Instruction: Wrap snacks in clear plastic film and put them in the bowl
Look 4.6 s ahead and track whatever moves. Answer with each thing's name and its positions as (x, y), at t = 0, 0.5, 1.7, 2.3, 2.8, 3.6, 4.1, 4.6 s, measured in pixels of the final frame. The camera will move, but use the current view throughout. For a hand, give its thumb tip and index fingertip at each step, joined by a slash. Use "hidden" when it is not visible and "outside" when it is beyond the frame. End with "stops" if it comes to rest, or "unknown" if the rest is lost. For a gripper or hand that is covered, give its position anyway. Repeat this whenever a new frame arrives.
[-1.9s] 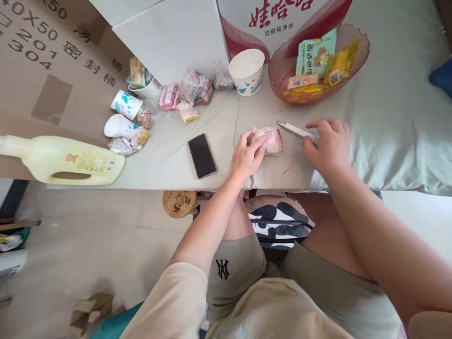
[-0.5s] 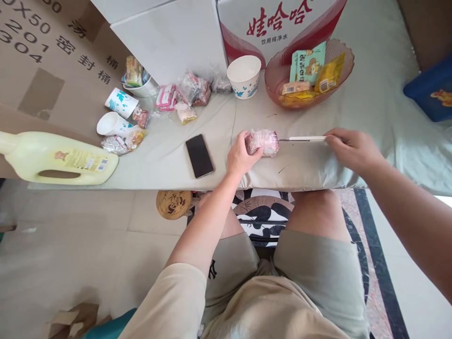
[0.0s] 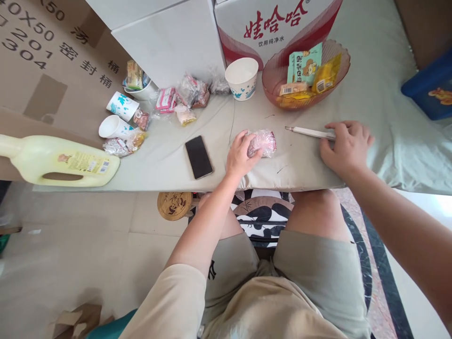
red and white snack packet: (261, 144) (261, 143) (267, 148) (266, 150) (269, 150) (269, 152) (285, 142) (340, 59)
clear plastic film: (261, 144) (261, 143) (263, 148) (270, 152) (265, 157) (261, 165) (268, 166) (281, 158)
left hand: (261, 150)/(256, 137) (262, 149)/(256, 140) (235, 143)/(233, 135) (237, 139)/(235, 141) (238, 174)/(240, 176) (255, 152)/(252, 151) (248, 146)/(245, 151) (254, 151)/(250, 157)
right hand: (322, 141)/(321, 132) (277, 154)/(272, 143) (291, 151)/(290, 140) (303, 143)/(305, 127) (300, 161)/(291, 164) (269, 163)/(268, 146) (280, 151)/(280, 135) (329, 55)/(331, 50)

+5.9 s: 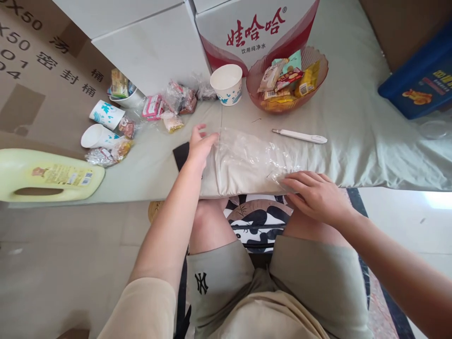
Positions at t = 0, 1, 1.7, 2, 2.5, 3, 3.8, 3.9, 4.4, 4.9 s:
clear plastic film: (253, 162) (256, 174) (258, 192) (254, 171) (268, 182) (266, 177) (265, 181) (265, 180) (275, 176) (277, 175)
left hand: (215, 131)/(206, 127) (228, 194)/(228, 198) (229, 204)/(228, 209) (230, 198)/(226, 202) (229, 197)/(209, 197) (221, 176)/(212, 183) (225, 170)/(222, 179) (226, 166)/(222, 174) (238, 156)/(234, 159) (235, 159)/(233, 154)
right hand: (289, 192)/(281, 184) (297, 184)/(299, 176) (331, 146)/(334, 132) (286, 200)/(285, 194) (316, 199)/(332, 210) (308, 192)/(307, 200) (303, 182)/(308, 184) (305, 183)/(310, 186) (316, 185)/(320, 192) (313, 185)/(321, 191)

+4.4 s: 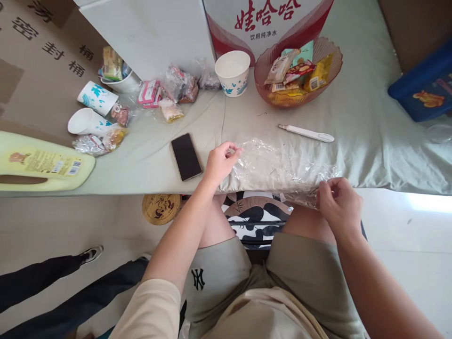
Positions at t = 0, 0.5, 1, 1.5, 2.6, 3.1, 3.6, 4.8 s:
clear plastic film: (279, 172) (281, 172) (279, 174) (271, 174) (277, 155) (278, 166) (284, 156) (281, 155)
left hand: (242, 151)/(237, 153) (237, 154)/(236, 149) (234, 156)/(237, 145) (238, 158)/(238, 143) (259, 153)/(247, 133) (259, 166)/(262, 148) (265, 147)/(262, 147) (261, 150)/(263, 146)
right hand: (320, 183)/(323, 190) (317, 183)/(325, 190) (317, 193)/(333, 196) (295, 166)/(296, 154) (286, 145)/(287, 142) (300, 165)/(293, 152) (305, 148)/(302, 153) (299, 154)/(296, 153)

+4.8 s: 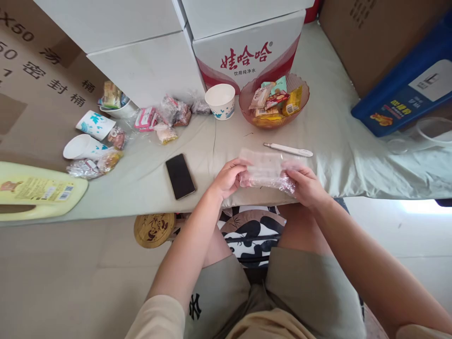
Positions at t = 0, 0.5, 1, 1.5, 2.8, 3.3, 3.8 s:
clear plastic film: (268, 171) (270, 172) (278, 171) (269, 177) hidden hidden hidden
left hand: (250, 168)/(252, 164) (244, 173)/(245, 163) (280, 182)/(275, 165) (271, 177)/(270, 175) (217, 111)/(216, 109) (219, 113)/(219, 112) (185, 113)/(185, 111)
right hand: (283, 171)/(282, 169) (284, 172)/(289, 164) (278, 177)/(282, 182) (271, 177)/(275, 173) (280, 171)/(280, 178) (279, 171)/(279, 179) (277, 174)/(278, 181)

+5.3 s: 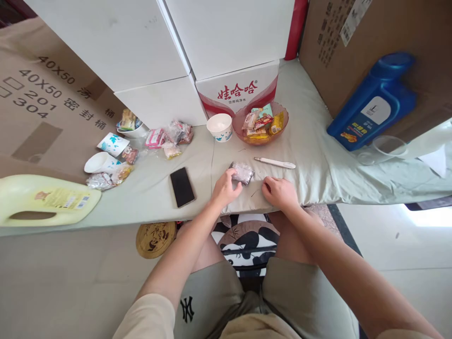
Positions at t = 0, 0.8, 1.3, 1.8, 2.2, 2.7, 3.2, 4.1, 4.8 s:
white craft knife: (275, 162) (270, 162) (252, 164) (245, 162) (244, 165) (239, 171) (246, 175) (272, 162) (272, 162)
dark brown snack packet: (242, 173) (245, 176) (240, 172) (233, 163) (229, 166) (227, 162) (208, 159) (230, 177) (237, 173)
clear plastic film: (242, 173) (245, 176) (240, 171) (231, 162) (228, 165) (228, 162) (209, 158) (225, 175) (233, 174)
left hand: (238, 184)/(237, 171) (247, 190)/(250, 185) (242, 175)/(245, 173) (237, 173)/(225, 157) (237, 176)/(222, 161) (235, 172)/(217, 157) (214, 163)/(192, 156) (220, 170)/(217, 171) (215, 175)/(216, 176)
right hand: (265, 184)/(266, 190) (271, 166)/(270, 166) (253, 168)/(252, 175) (244, 165)/(244, 172) (245, 170)/(247, 178) (239, 175)/(241, 182) (246, 178)/(248, 182) (248, 177)/(241, 173) (255, 170)/(251, 169)

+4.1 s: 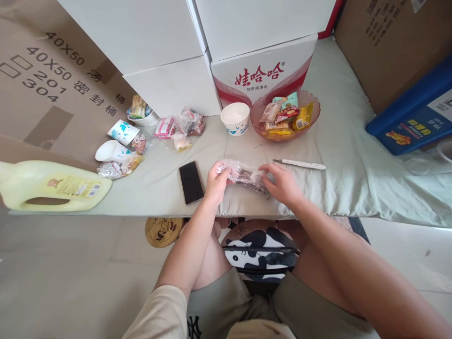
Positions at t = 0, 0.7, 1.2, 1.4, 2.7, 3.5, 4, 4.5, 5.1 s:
dark brown snack packet: (244, 175) (253, 172) (252, 177) (252, 177) (285, 169) (283, 125) stops
clear plastic film: (242, 175) (251, 175) (252, 193) (253, 190) (256, 182) (254, 183) (261, 194) (260, 183) (267, 186)
left hand: (234, 167)/(229, 168) (228, 173)/(228, 173) (232, 193)/(236, 201) (239, 185)/(239, 169) (246, 170)/(244, 173) (248, 174)/(247, 176) (241, 175)/(239, 169) (220, 154)/(216, 151) (228, 178)/(228, 180)
right hand: (264, 177)/(256, 172) (274, 170)/(269, 168) (273, 191)/(277, 199) (274, 184)/(274, 173) (278, 175)/(274, 164) (271, 169)/(262, 151) (303, 189)/(290, 185) (309, 189)/(291, 186) (312, 177)/(304, 180)

